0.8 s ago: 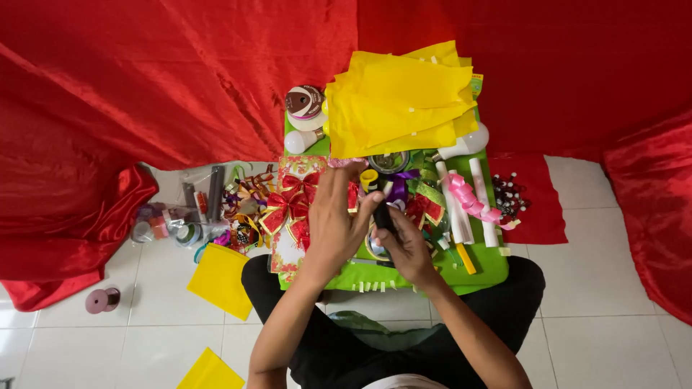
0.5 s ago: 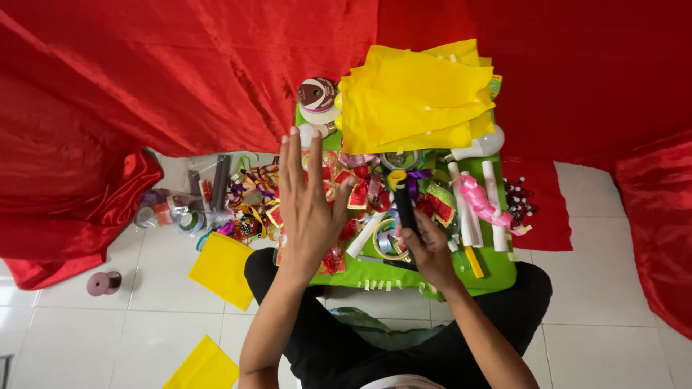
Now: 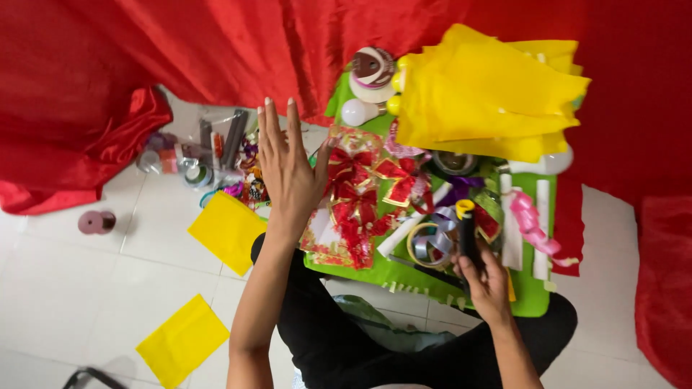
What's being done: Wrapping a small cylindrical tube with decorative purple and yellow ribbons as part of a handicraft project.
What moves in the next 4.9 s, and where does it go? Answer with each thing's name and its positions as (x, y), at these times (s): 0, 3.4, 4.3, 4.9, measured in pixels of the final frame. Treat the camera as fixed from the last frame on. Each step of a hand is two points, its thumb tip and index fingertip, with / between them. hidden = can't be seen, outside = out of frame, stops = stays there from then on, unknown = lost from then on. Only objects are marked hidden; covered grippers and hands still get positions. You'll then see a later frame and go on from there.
black tube with yellow tip: (467, 242) (555, 366) (481, 306) (460, 308)
left hand: (332, 139)/(292, 101) (325, 139)/(316, 107) (433, 292)/(463, 261) (441, 325)/(460, 279)
right hand: (462, 262)/(464, 237) (561, 350)/(529, 353) (482, 321)/(463, 289) (462, 326)/(448, 311)

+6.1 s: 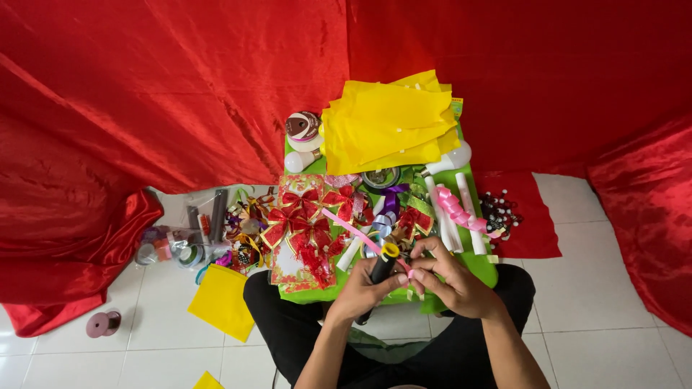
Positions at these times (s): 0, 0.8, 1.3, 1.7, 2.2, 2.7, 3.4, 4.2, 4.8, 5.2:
black tube with yellow tip: (375, 281) (334, 278) (345, 273) (360, 276) (369, 275) (365, 279) (357, 285) stops
narrow pink ribbon strip: (371, 244) (442, 243) (415, 250) (400, 248) (407, 253) (407, 257) (403, 250) (408, 251) stops
left hand: (404, 279)/(402, 281) (364, 279)/(363, 272) (375, 273)/(372, 267) (392, 275)/(385, 272) (395, 264)/(388, 240) (396, 273)/(392, 245) (402, 271)/(389, 261) (410, 278)/(392, 260) stops
right hand: (417, 276)/(412, 260) (454, 241)/(453, 246) (428, 251)/(423, 229) (398, 279)/(395, 267) (414, 258)/(412, 250) (406, 261)/(410, 244) (411, 274)/(415, 269) (417, 282)/(420, 277) stops

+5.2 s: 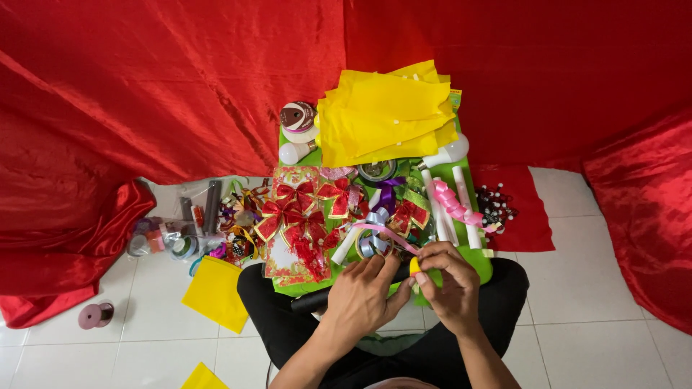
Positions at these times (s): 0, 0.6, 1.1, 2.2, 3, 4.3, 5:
black tube with yellow tip: (356, 285) (356, 285) (356, 282) (348, 257) (353, 254) (351, 263) (353, 263)
left hand: (410, 279)/(394, 257) (410, 275)/(391, 266) (406, 271)/(389, 261) (402, 249)/(386, 234) (401, 244)/(393, 222) (403, 251)/(393, 230) (408, 249)/(391, 237)
right hand: (416, 279)/(418, 273) (417, 276)/(418, 272) (414, 270)/(414, 267) (417, 263)/(415, 257) (383, 288)/(384, 283) (414, 247)/(415, 243) (417, 240)/(416, 238)

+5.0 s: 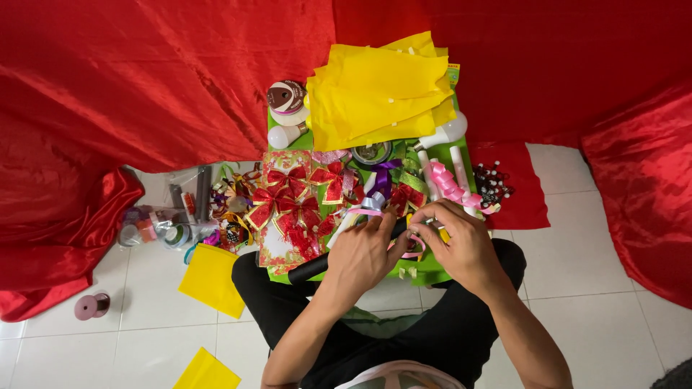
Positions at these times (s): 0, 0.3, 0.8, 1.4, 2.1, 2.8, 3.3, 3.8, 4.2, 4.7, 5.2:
left hand: (406, 233)/(389, 221) (403, 235)/(391, 214) (406, 246)/(388, 230) (401, 243)/(391, 220) (409, 242)/(394, 231) (407, 244)/(393, 235) (408, 243)/(391, 237) (410, 245)/(395, 238) (406, 244)/(392, 235) (406, 243)/(391, 234) (403, 243)/(389, 240)
right hand: (415, 224)/(414, 222) (414, 225)/(410, 222) (410, 231)/(427, 211) (409, 233)/(425, 211) (421, 235)/(415, 231) (410, 233)/(408, 240) (416, 230)/(411, 244) (410, 222)/(410, 242) (406, 232)/(407, 239) (408, 234)/(407, 242) (418, 235)/(401, 230)

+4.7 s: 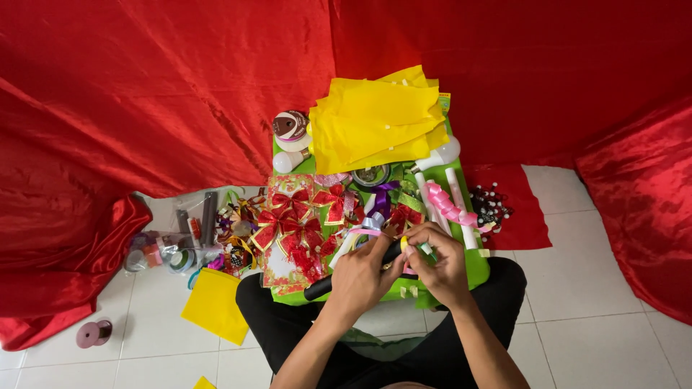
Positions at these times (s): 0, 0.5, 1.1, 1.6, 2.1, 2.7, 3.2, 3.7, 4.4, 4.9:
black tube with yellow tip: (358, 269) (360, 270) (369, 273) (367, 275) (369, 284) (372, 293) stops
narrow pink ribbon strip: (408, 255) (403, 259) (375, 236) (374, 237) (380, 240) (381, 251) stops
left hand: (404, 255)/(389, 247) (401, 256)/(388, 253) (388, 245)/(398, 261) (391, 244)/(394, 262) (377, 238)/(395, 255) (368, 248)/(391, 243) (374, 257)/(385, 248) (372, 254)/(382, 249) (369, 252)/(388, 253) (384, 272)/(376, 253)
right hand: (407, 247)/(406, 254) (416, 248)/(400, 243) (398, 251)/(397, 239) (395, 252)/(393, 239) (392, 254)/(389, 236) (387, 254)/(384, 237) (388, 261)/(384, 243) (391, 261)/(390, 244) (386, 257)/(391, 241) (384, 259)/(389, 242)

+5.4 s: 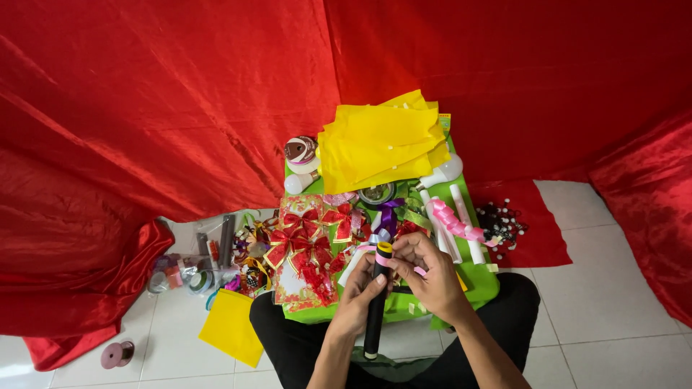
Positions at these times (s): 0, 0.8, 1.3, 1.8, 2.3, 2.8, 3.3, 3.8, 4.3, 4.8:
black tube with yellow tip: (377, 299) (376, 292) (378, 291) (379, 285) (376, 290) (380, 287) stops
left hand: (386, 277)/(389, 261) (383, 283)/(384, 253) (375, 279)/(382, 253) (373, 271)/(386, 255) (378, 276)/(382, 251) (372, 273)/(384, 255) (384, 280)/(386, 250) (378, 274)/(383, 254) (388, 283)/(387, 258) (386, 282)/(380, 260)

